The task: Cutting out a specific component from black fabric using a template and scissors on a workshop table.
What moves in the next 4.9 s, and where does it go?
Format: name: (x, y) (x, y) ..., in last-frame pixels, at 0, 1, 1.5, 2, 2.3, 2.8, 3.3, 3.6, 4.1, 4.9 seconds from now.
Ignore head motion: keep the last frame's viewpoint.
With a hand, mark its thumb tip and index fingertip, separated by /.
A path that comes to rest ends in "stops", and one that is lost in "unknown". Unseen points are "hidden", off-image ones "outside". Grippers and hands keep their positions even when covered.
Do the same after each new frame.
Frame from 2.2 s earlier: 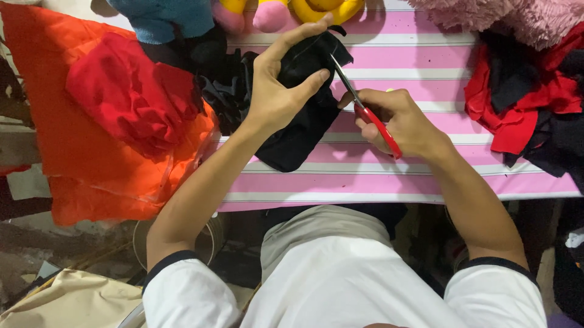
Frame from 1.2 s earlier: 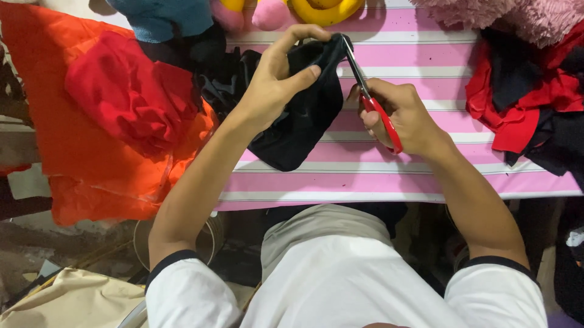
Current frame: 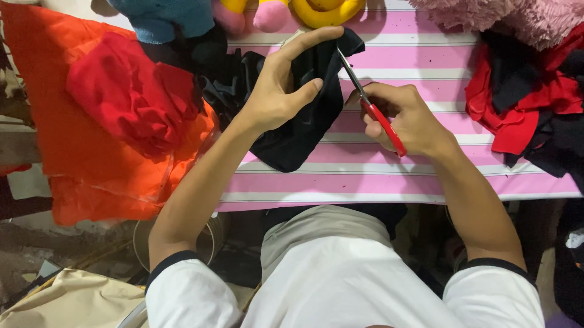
large black fabric piece: (308, 109) (308, 109) (308, 111) (311, 111) (311, 113) (315, 118) stops
left hand: (323, 80)/(338, 30) (320, 78)/(336, 30) (321, 78)/(334, 26) (322, 81)/(335, 25) (323, 81)/(333, 26) (328, 90)/(342, 33) stops
right hand: (363, 119)/(358, 113) (356, 119)/(357, 116) (359, 122)/(357, 116) (363, 120)/(360, 118) (374, 128)/(345, 103) (368, 127)/(345, 104) (366, 128)/(347, 105) stops

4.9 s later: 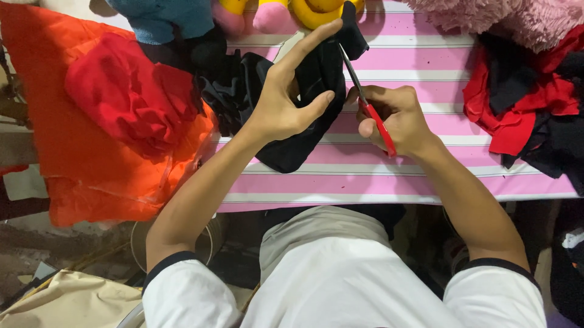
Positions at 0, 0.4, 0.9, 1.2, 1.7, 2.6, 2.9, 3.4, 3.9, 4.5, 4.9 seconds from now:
large black fabric piece: (314, 123) (313, 124) (309, 122) (310, 125) (309, 127) (310, 124) (308, 121) (305, 120) (304, 121) (304, 122) (298, 117)
left hand: (328, 93)/(336, 27) (328, 94)/(338, 30) (327, 89)/(332, 24) (333, 95)/(340, 28) (330, 98)/(341, 30) (311, 100)/(340, 31) (319, 91)/(339, 29) (309, 88)/(334, 30) (307, 94)/(337, 32) (310, 95)/(338, 31) (319, 73)/(327, 25)

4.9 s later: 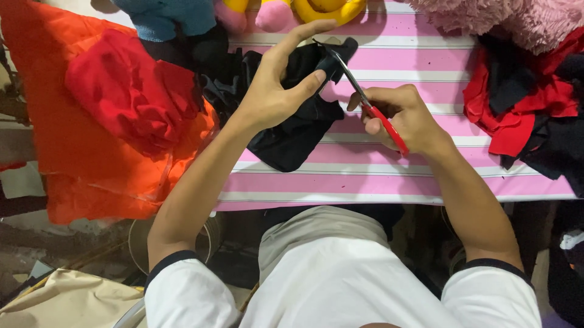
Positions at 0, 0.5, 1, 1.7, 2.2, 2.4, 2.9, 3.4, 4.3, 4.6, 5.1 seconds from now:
right hand: (365, 122)/(351, 114) (368, 126)/(351, 113) (365, 123)/(350, 113) (362, 131)/(347, 116) (359, 127)/(348, 118) (360, 127)/(348, 117) (363, 132)/(347, 115) (365, 139)/(350, 119) (365, 132)/(346, 115) (357, 129)/(346, 114) (357, 131)/(348, 110)

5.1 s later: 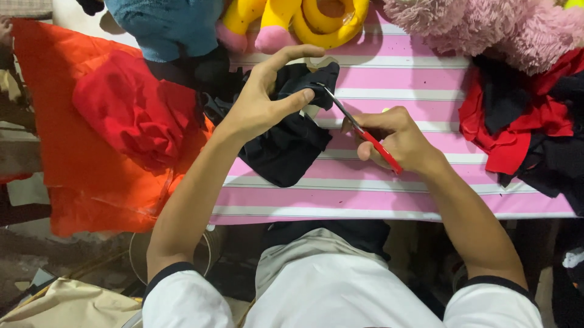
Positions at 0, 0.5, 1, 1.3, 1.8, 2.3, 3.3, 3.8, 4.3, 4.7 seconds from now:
red-handled scissors: (360, 131) (361, 131) (361, 133) (361, 134) (363, 135) (364, 132) (368, 127) (396, 102) (388, 110) (386, 109)
large black fabric piece: (288, 135) (287, 134) (289, 134) (289, 135) (290, 138) (290, 136) (297, 145) (298, 142) (301, 133) (299, 136)
left hand: (313, 91)/(321, 54) (313, 88)/(321, 64) (313, 88)/(321, 66) (315, 91)/(320, 65) (319, 98)/(325, 64) (317, 94)/(325, 62) (338, 120)/(343, 72) (324, 114)/(335, 58) (311, 92)/(325, 64) (319, 100)/(331, 64)
right hand: (351, 150)/(343, 129) (351, 151)/(342, 131) (356, 154)/(345, 137) (361, 158)/(344, 140) (359, 159)/(344, 139) (354, 159)/(338, 135) (344, 128)/(351, 110) (360, 104)/(368, 93) (356, 113)/(367, 103) (355, 114)/(365, 102)

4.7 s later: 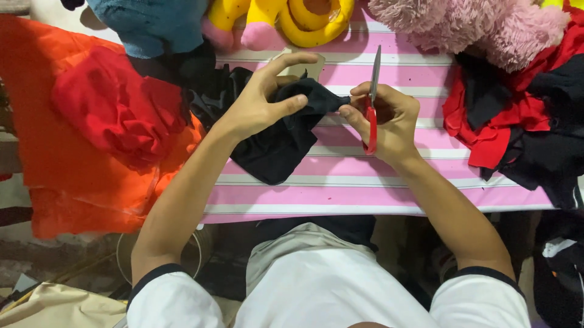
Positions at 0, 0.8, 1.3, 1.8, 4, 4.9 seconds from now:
red-handled scissors: (372, 105) (381, 104) (379, 104) (370, 111) (426, 92) (406, 112)
large black fabric piece: (287, 132) (281, 134) (279, 133) (281, 130) (277, 53) (260, 62)
left hand: (306, 95)/(317, 60) (304, 98)/(306, 85) (300, 77)/(306, 62) (300, 80)/(307, 60) (258, 4)/(263, 18) (318, 85)/(314, 87)
right hand: (342, 110)/(351, 98) (352, 99)/(362, 89) (350, 104)/(359, 94) (344, 114)/(349, 103) (393, 93)/(397, 89) (369, 110)/(381, 96)

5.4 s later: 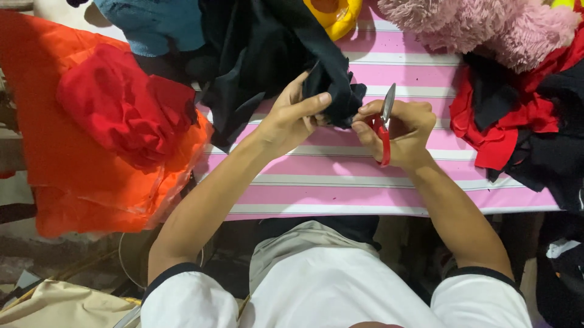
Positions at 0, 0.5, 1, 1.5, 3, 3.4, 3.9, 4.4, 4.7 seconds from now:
red-handled scissors: (384, 126) (372, 116) (355, 121) (358, 126) (352, 127) stops
large black fabric piece: (269, 59) (268, 55) (256, 50) (254, 47) (259, 56) stops
left hand: (334, 100)/(329, 83) (331, 96)/(319, 65) (316, 83)/(301, 51) (315, 83)/(309, 49) (330, 91)/(299, 49) (329, 90)/(302, 49) (330, 91)/(301, 51) (331, 92)/(302, 50) (327, 91)/(303, 55)
right hand: (354, 123)/(360, 112) (341, 128)/(345, 111) (349, 153)/(342, 123) (360, 152)/(347, 131) (349, 136)/(343, 140) (349, 143)/(347, 144) stops

